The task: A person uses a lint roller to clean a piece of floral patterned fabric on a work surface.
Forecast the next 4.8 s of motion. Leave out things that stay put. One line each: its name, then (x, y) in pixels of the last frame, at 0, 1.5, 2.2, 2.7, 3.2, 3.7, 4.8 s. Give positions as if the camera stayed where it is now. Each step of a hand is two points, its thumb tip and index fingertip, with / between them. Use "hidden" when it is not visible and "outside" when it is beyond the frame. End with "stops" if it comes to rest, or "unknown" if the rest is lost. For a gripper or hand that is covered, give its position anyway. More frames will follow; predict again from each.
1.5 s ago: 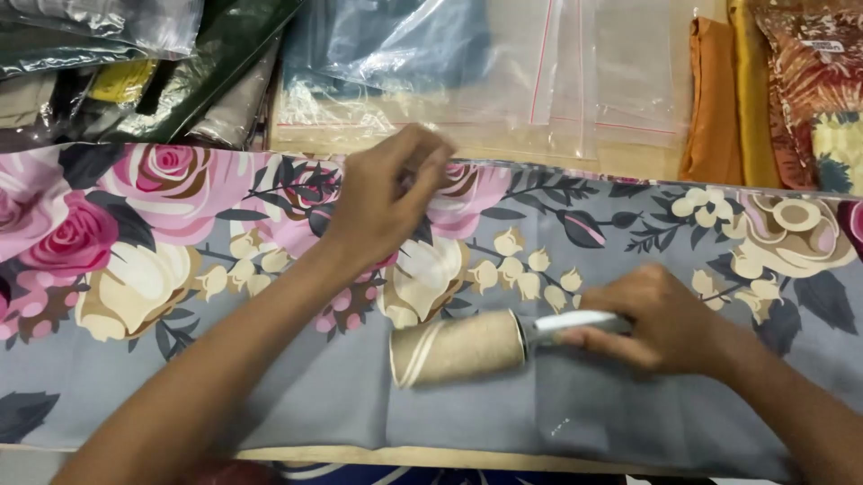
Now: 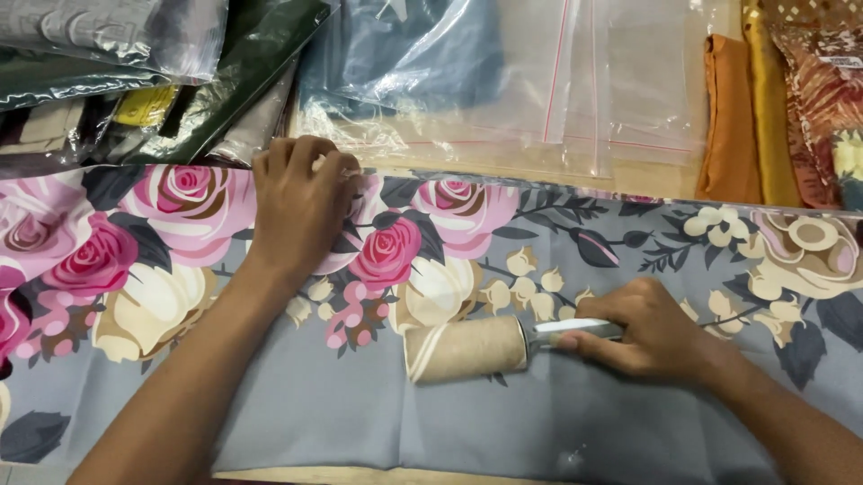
lint roller with grey-white handle: (494, 345) (523, 193) (544, 208) (583, 185) (597, 188) (620, 178) (636, 199)
left hand: (358, 174)/(344, 166) (381, 226)/(408, 185) stops
right hand: (563, 342)/(595, 346) (596, 243)/(576, 255) (632, 248)/(613, 257) (664, 222)/(650, 237) (682, 219)/(663, 221) (706, 206)/(685, 228) (734, 223)/(715, 231)

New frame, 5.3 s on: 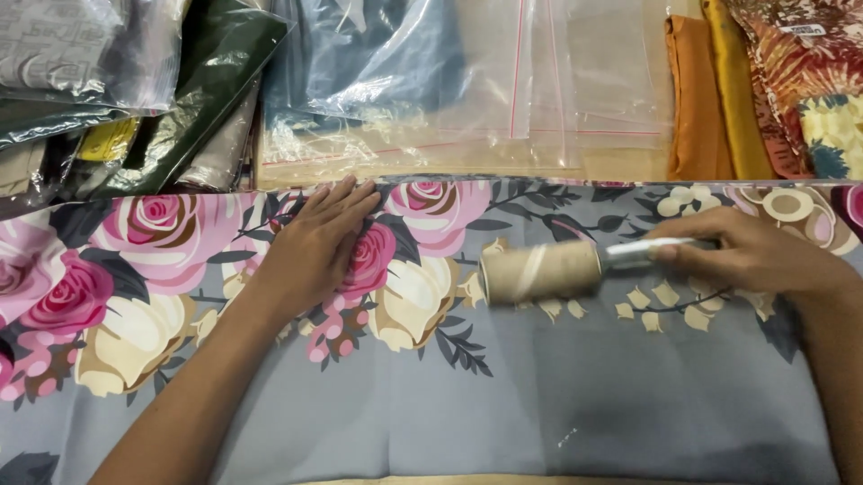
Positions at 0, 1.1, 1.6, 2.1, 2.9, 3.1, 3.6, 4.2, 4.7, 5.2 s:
lint roller with grey-white handle: (568, 267) (554, 251) (551, 253) (548, 244) (537, 198) (482, 236) (414, 373) (416, 358) (407, 440) (401, 464)
left hand: (359, 232)/(379, 195) (357, 231)/(379, 193) (358, 230)/(379, 192) (362, 219)/(360, 175) (327, 183)/(325, 183) (331, 183)/(328, 179) (334, 183)/(327, 181) (331, 180)/(327, 177) stops
right hand: (657, 253)/(626, 259) (648, 258)/(622, 253) (642, 257)/(617, 257) (633, 250)/(615, 252) (627, 228)/(615, 212) (576, 262)/(560, 252) (495, 402)/(510, 379) (499, 394)/(509, 372) (510, 456)/(516, 423) (490, 472)/(523, 443)

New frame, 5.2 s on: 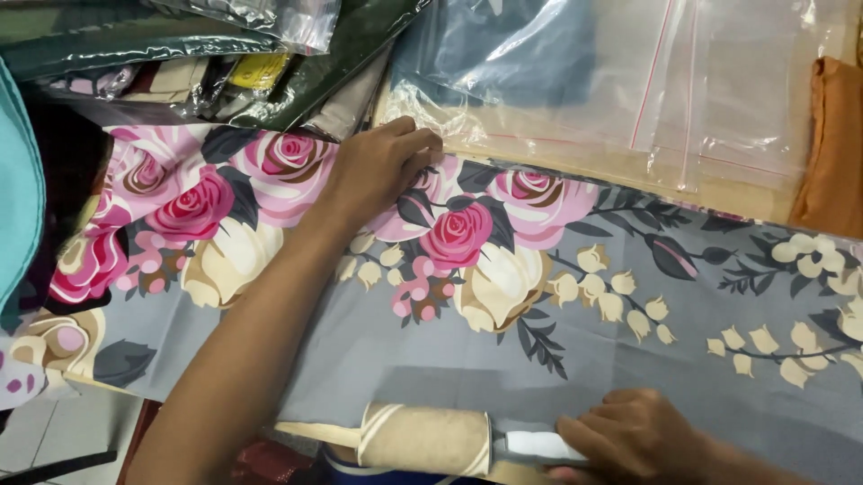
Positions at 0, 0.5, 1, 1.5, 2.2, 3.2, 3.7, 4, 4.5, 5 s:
lint roller with grey-white handle: (456, 442) (465, 434) (454, 318) (486, 224) (492, 218) (470, 240) (491, 209) (496, 184) (463, 239) (469, 202)
grey fabric with pink rose print: (502, 311) (504, 309) (513, 295) (503, 308) stops
left hand: (431, 152)/(434, 148) (431, 152)/(435, 147) (436, 154)/(437, 147) (438, 155)/(433, 149) (428, 162)/(404, 151) (425, 155)/(381, 153) (412, 150)/(385, 149) (418, 143)/(385, 148) (357, 150)/(332, 143) (351, 147)/(332, 147)
right hand: (550, 471)/(584, 453) (553, 450)/(573, 429) (542, 325)/(535, 302) (560, 251)/(559, 245) (570, 241)/(567, 236) (553, 262)/(560, 265) (569, 239)/(579, 244) (560, 225)/(585, 232) (539, 259)/(557, 260) (548, 244)/(569, 246)

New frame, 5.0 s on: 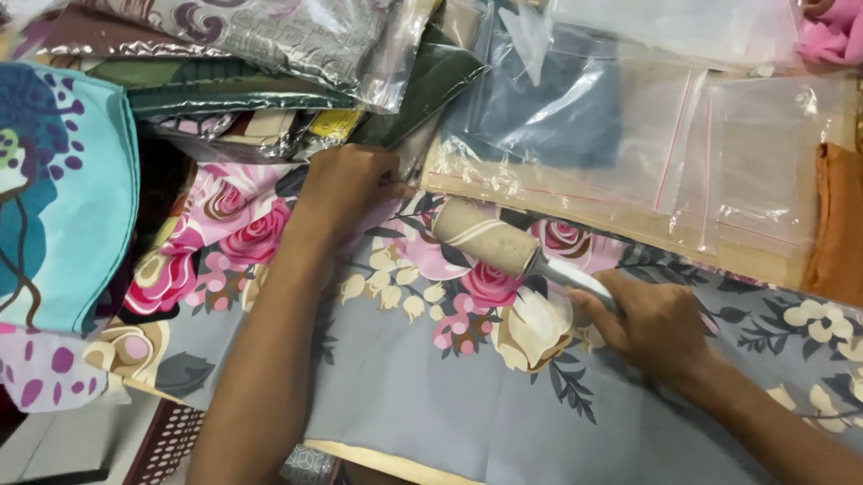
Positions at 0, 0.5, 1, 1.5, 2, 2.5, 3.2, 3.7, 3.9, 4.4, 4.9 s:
lint roller with grey-white handle: (506, 248) (455, 290) (405, 447) (450, 318) (418, 431) (446, 324) (479, 257) (477, 249) (507, 209) (461, 284) (518, 200)
right hand: (578, 292)/(597, 296) (517, 339)/(550, 339) (484, 471)/(519, 439) (520, 360)/(544, 353) (498, 448)/(523, 425) (527, 351)/(549, 347) (553, 294)/(563, 297) (535, 286)/(563, 292) (557, 251)/(580, 272) (531, 311)/(551, 310) (569, 256)/(593, 270)

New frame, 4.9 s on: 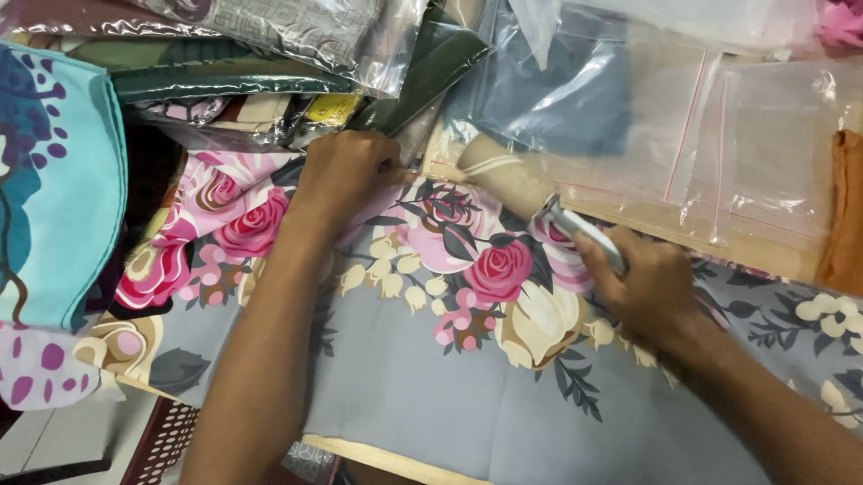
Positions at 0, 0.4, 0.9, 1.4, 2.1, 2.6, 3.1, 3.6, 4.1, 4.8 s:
lint roller with grey-white handle: (523, 191) (482, 239) (501, 207) (499, 206) (443, 261) (507, 181) (480, 211) (449, 250) (467, 213) (465, 216)
left hand: (399, 175)/(391, 176) (401, 176)/(388, 173) (314, 187)/(304, 169) (241, 128)/(194, 133) (255, 122)/(217, 122) (247, 121)/(208, 122) (247, 110)/(200, 126) (230, 93)/(187, 116) (239, 96)/(195, 115) (229, 82)/(183, 94)
right hand: (576, 249)/(601, 264) (546, 281)/(571, 283) (558, 255)/(570, 250) (559, 254)/(570, 252) (511, 298)/(527, 293) (562, 239)/(574, 263) (536, 261)/(547, 266) (519, 286)/(532, 287) (535, 269)/(544, 274) (533, 271)/(541, 274)

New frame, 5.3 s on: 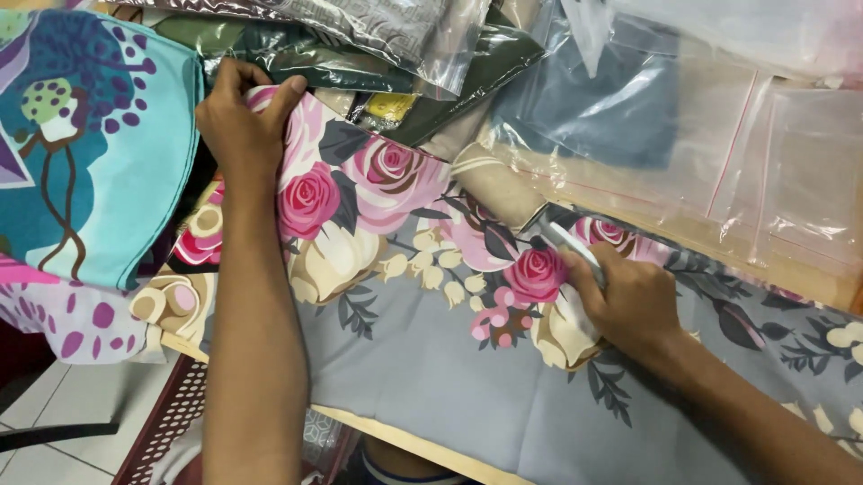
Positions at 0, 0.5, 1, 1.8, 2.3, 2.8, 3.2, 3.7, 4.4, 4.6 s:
lint roller with grey-white handle: (515, 199) (452, 268) (471, 225) (430, 316) (411, 369) (432, 322) (430, 329) (428, 332) (417, 160) (401, 202)
grey fabric with pink rose print: (569, 349) (572, 347) (571, 349) (576, 342) (576, 338) (580, 334) (580, 331) (572, 344) stops
left hand: (301, 77)/(266, 90) (304, 67)/(269, 85) (304, 67)/(269, 85) (304, 67)/(269, 86) (299, 67)/(267, 86) (224, 201)/(178, 203) (207, 224)/(166, 251) (239, 295)/(220, 284) (340, 338)/(284, 282) (305, 274)/(284, 256)
right hand: (570, 261)/(596, 279) (516, 309)/(528, 293) (541, 279)/(549, 284) (499, 361)/(514, 339) (500, 407)/(508, 388) (514, 362)/(524, 360) (512, 364)/(526, 359) (514, 364)/(503, 348) (484, 208)/(506, 206) (472, 235)/(489, 237)

